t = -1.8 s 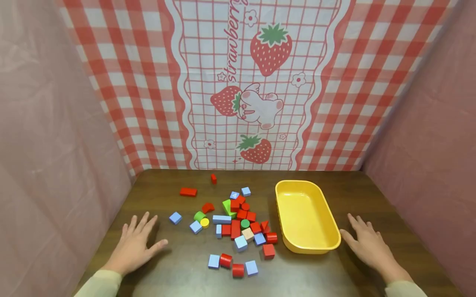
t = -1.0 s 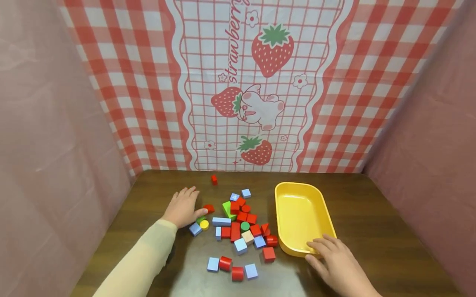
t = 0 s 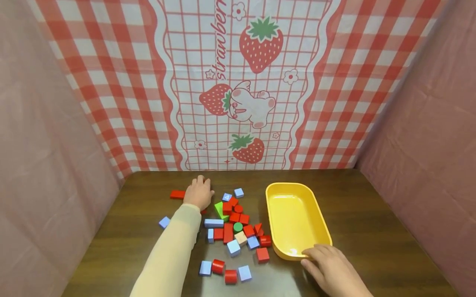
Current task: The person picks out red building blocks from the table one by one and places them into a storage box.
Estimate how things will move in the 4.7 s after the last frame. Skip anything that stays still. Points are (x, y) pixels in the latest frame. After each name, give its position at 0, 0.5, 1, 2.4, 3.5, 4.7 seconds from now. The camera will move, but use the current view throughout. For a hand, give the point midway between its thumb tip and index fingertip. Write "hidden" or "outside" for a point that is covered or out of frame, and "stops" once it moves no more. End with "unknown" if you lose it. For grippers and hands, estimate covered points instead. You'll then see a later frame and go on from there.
yellow plastic storage box: (297, 220) (295, 222) (293, 227) (281, 233) stops
left hand: (216, 186) (208, 190) (204, 189) (280, 250) (257, 219) (195, 196)
right hand: (305, 257) (304, 261) (303, 266) (288, 275) stops

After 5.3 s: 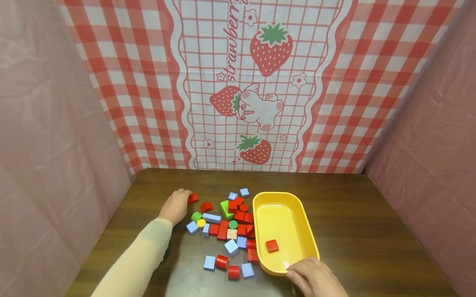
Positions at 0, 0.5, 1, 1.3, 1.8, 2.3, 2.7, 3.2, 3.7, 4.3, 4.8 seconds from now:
long red rectangular block: (191, 199) (209, 205) (265, 230) (278, 231) (279, 231) (278, 235) (279, 236) (280, 237) (279, 236) (280, 236) (270, 234)
left hand: (195, 197) (213, 207) (265, 234) (280, 236) (278, 236) (277, 234) (279, 238) (279, 238) (279, 239) (280, 238) (234, 201)

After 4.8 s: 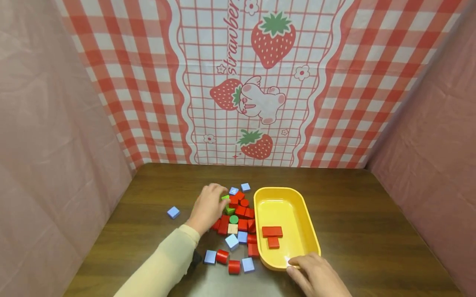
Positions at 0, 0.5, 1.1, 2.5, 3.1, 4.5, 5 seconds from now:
red half-round block: (207, 200) (208, 199) (209, 200) (280, 250) (281, 257) stops
left hand: (235, 197) (218, 199) (216, 201) (287, 249) (286, 257) (279, 230) (242, 201)

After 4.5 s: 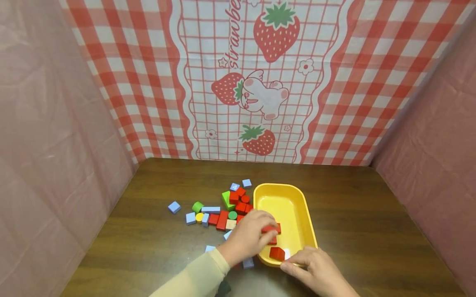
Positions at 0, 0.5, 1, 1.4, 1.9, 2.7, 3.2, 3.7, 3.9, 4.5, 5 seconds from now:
red cube block: (234, 197) (235, 198) (236, 198) (257, 201) (272, 216) (269, 218) hidden hidden hidden (264, 219) (264, 219)
left hand: (279, 228) (243, 198) (244, 198) (265, 201) (278, 215) (272, 216) (272, 216) (272, 218) (272, 219) (268, 201) (249, 194)
right hand: (286, 267) (286, 267) (286, 267) (286, 267) (286, 267) (285, 266) (286, 267) (290, 259) (301, 236) (312, 233) (310, 232)

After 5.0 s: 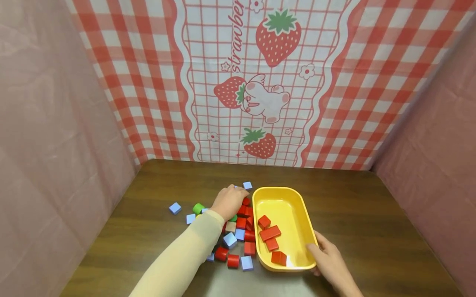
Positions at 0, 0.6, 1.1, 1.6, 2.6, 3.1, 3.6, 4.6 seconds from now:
left hand: (250, 196) (246, 199) (294, 234) (294, 242) (293, 242) (294, 241) (293, 239) (254, 204)

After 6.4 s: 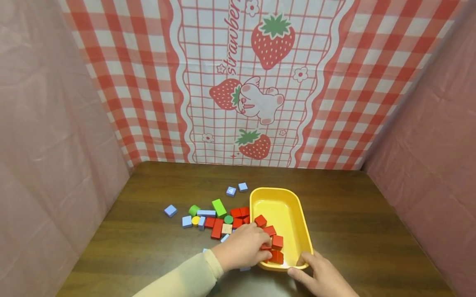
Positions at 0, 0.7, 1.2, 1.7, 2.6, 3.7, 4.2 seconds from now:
small red square block: (210, 223) (210, 221) (210, 224) (214, 222) (265, 243) (258, 244) (258, 244)
left hand: (273, 250) (217, 226) (215, 231) (223, 224) (272, 244) (235, 225) (223, 235)

